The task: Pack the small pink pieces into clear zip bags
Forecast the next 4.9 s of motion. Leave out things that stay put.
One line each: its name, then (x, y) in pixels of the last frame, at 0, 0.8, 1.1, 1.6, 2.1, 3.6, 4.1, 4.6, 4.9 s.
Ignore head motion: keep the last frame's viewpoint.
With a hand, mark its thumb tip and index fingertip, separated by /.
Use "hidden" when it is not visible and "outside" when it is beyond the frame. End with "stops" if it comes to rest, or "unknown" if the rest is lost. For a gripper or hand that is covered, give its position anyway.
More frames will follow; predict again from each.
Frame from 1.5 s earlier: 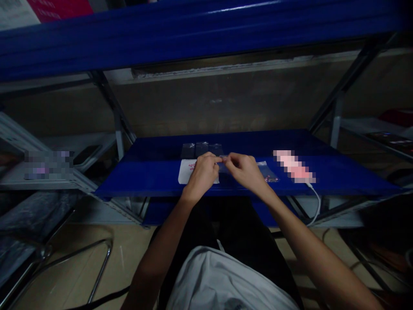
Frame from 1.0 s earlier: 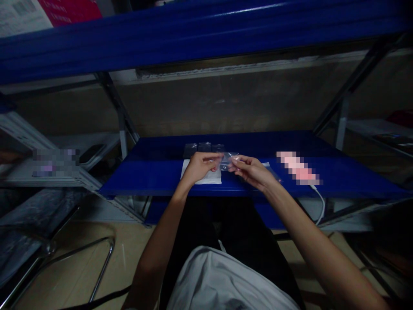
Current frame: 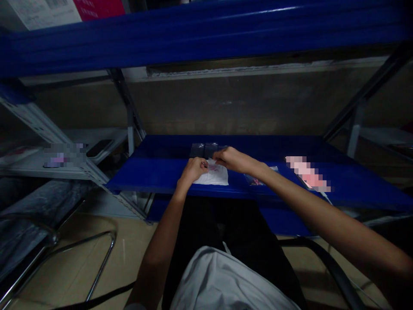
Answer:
clear zip bag: (214, 164) (216, 163) (218, 156) (223, 156) (205, 146) (200, 150) stops
clear zip bag: (254, 179) (254, 179) (254, 179) (254, 179) (254, 179) (254, 179) (265, 174) (274, 169) (295, 161)
left hand: (208, 171)/(209, 168) (208, 168)/(210, 167) (210, 163)/(210, 159) (216, 160)/(216, 156) (203, 151)/(203, 149) (193, 147)/(195, 142) (249, 168)/(247, 163) (251, 163)/(249, 161) (254, 160)/(256, 160)
right hand: (218, 162)/(216, 165) (221, 165)/(219, 161) (223, 158)/(223, 158) (227, 151)/(227, 149) (211, 149)/(212, 148) (207, 154)/(204, 151) (256, 166)/(251, 163) (256, 165)/(255, 163) (262, 162)/(259, 158)

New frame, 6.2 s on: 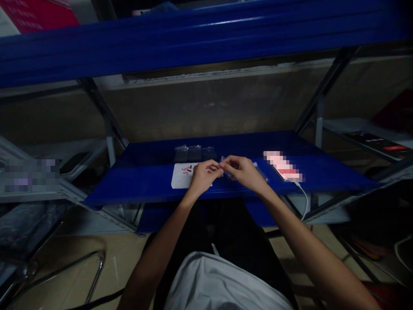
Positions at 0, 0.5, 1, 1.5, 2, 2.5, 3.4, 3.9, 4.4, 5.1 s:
clear zip bag: (224, 166) (223, 166) (214, 164) (213, 165) (213, 165) (208, 161) (188, 169) (189, 169) (189, 165) (199, 160)
left hand: (226, 170)/(222, 170) (219, 167)/(220, 170) (204, 165)/(208, 167) (209, 166)/(215, 164) (206, 172)/(210, 159) (188, 160)/(188, 155) (187, 177)/(187, 174) (186, 177)/(186, 174) (184, 172)/(186, 168) (197, 163)/(192, 161)
right hand: (220, 163)/(221, 168) (222, 165)/(222, 171) (218, 168)/(220, 173) (216, 158)/(218, 163) (218, 164)/(219, 162) (218, 161)/(221, 157) (195, 164)/(189, 168) (197, 172)/(193, 166) (199, 166)/(197, 166) (208, 157)/(210, 151)

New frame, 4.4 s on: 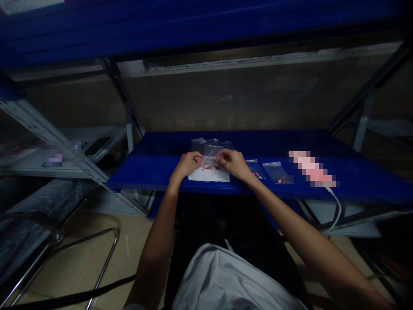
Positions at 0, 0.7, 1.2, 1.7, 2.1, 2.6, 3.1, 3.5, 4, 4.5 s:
clear zip bag: (210, 158) (224, 153) (228, 142) (231, 146) stops
clear zip bag: (254, 170) (254, 170) (254, 170) (254, 170) (262, 168) (284, 172) (284, 185) (284, 190) (281, 188) (276, 189)
left hand: (201, 164)/(204, 161) (217, 156)/(212, 154) (223, 146)/(219, 136) unknown
right hand: (218, 159)/(216, 159) (231, 150)/(232, 144) (234, 147)/(234, 145) (232, 151)/(234, 149) (255, 156)/(248, 156) (260, 163)/(254, 162) (258, 165)/(257, 158) (246, 170)/(248, 173) (248, 169)/(249, 176) (250, 168)/(252, 180)

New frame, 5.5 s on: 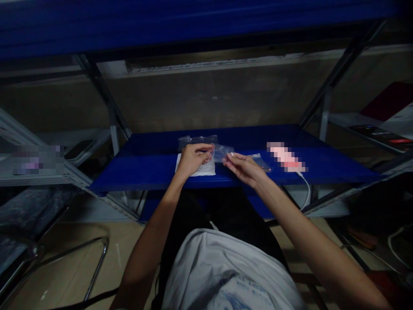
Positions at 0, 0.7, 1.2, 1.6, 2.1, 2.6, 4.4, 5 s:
clear zip bag: (221, 154) (202, 160) (201, 159) (203, 157) (204, 156) (205, 154) (184, 142) (185, 142)
left hand: (209, 154)/(214, 147) (195, 165)/(194, 160) (200, 167)/(198, 164) (198, 166)/(198, 164) (198, 165)/(198, 161) (198, 161)/(199, 159) (181, 143)/(181, 142) (179, 140)/(179, 133)

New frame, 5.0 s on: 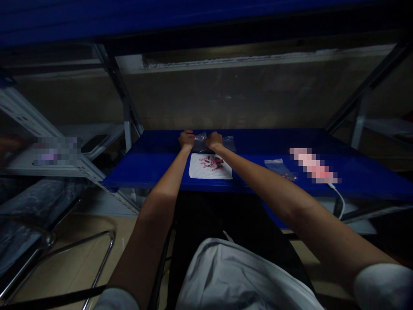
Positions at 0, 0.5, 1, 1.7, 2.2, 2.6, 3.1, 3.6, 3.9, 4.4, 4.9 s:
clear zip bag: (280, 170) (280, 170) (280, 170) (282, 169) (285, 167) (281, 164) (255, 161) (256, 166) (254, 167) (255, 165) (257, 161)
right hand: (208, 141)/(207, 140) (209, 142)/(208, 138) (207, 143)/(208, 135) (286, 169)/(289, 169) unknown

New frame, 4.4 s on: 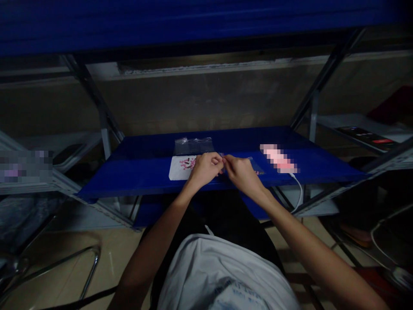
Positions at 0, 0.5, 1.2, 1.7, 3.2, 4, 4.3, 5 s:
clear zip bag: (224, 163) (224, 159) (222, 159) (225, 163) (197, 147) stops
left hand: (223, 164)/(225, 165) (226, 164)/(227, 165) (213, 159)/(217, 157) (222, 162)/(227, 159) (192, 157)/(193, 152) (191, 156)/(194, 155) (191, 155)/(194, 153) (189, 153)/(190, 150)
right hand: (225, 161)/(222, 167) (224, 159)/(224, 165) (227, 161)/(230, 167) (227, 163)/(228, 168) (206, 146)/(203, 147) (197, 147)/(198, 148) stops

